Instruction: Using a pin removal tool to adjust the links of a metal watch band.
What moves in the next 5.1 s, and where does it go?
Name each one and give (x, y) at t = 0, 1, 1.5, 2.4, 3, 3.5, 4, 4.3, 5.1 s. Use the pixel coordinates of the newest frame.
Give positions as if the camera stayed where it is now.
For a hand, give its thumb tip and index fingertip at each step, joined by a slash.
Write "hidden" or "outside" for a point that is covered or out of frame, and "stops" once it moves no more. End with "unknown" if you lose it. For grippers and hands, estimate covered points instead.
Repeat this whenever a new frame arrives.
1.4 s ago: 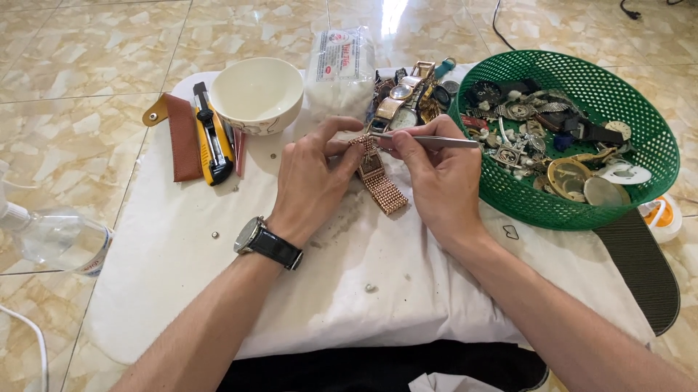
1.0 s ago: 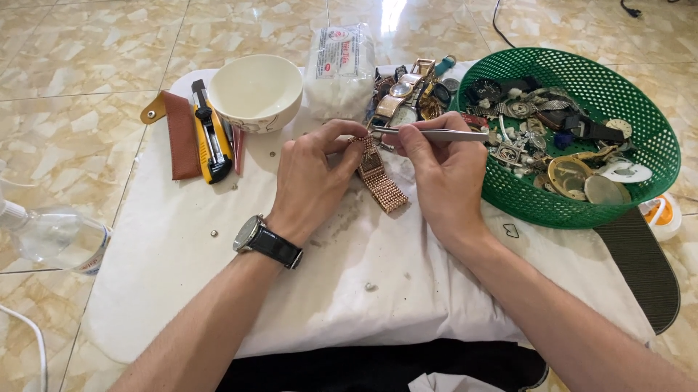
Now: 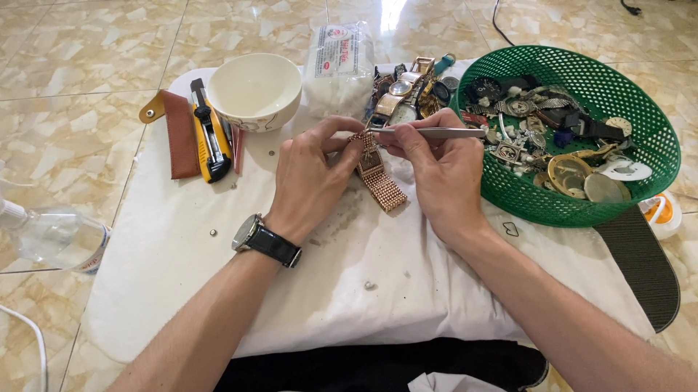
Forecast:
right hand: (398, 125)/(406, 129) (394, 128)/(400, 134) (394, 126)/(400, 132) (386, 134)/(395, 140) (398, 128)/(406, 134) (398, 127)/(405, 133) (389, 129)/(399, 133) stops

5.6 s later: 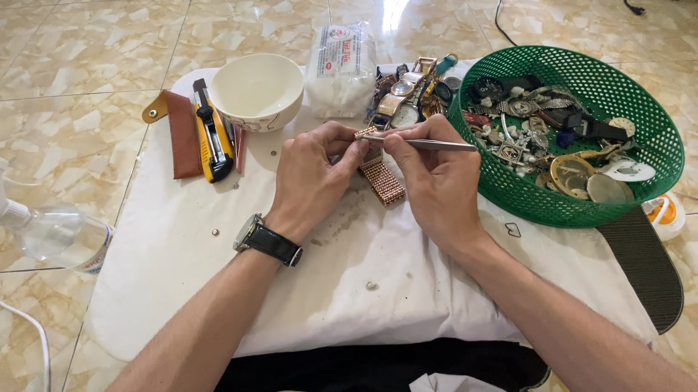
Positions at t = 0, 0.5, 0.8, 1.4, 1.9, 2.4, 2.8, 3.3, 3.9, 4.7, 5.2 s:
silver metal tweezers: (421, 143) (424, 140) (420, 141) (417, 137) (394, 142) (388, 136) (387, 142) (385, 149) stops
left hand: (360, 147)/(363, 141) (361, 147)/(364, 140) (362, 147)/(365, 136) (357, 138)/(364, 133) (349, 138)/(359, 132) (357, 141)/(346, 102) (355, 140)/(351, 127) (354, 141)/(352, 131) stops
right hand: (385, 135)/(396, 141) (394, 132)/(402, 139) (389, 136)/(399, 141) (386, 137)/(394, 138) (387, 137)/(396, 138) (395, 142)/(391, 140) (393, 151)/(392, 152) (388, 155)/(386, 158) stops

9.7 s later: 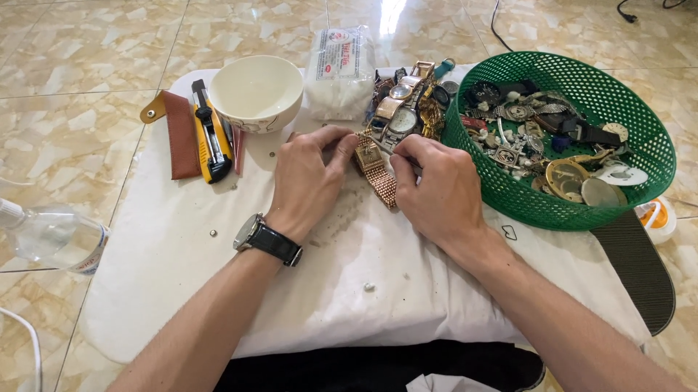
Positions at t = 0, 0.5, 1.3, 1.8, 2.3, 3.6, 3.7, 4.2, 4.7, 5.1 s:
left hand: (353, 137)/(358, 136) (359, 151)/(357, 143) (356, 148)/(360, 141) (360, 149)/(357, 117) (359, 144)/(363, 134) (357, 143)/(367, 134) (358, 143)/(367, 134) (357, 142)/(368, 133) (357, 144)/(364, 133) (357, 143)/(361, 136)

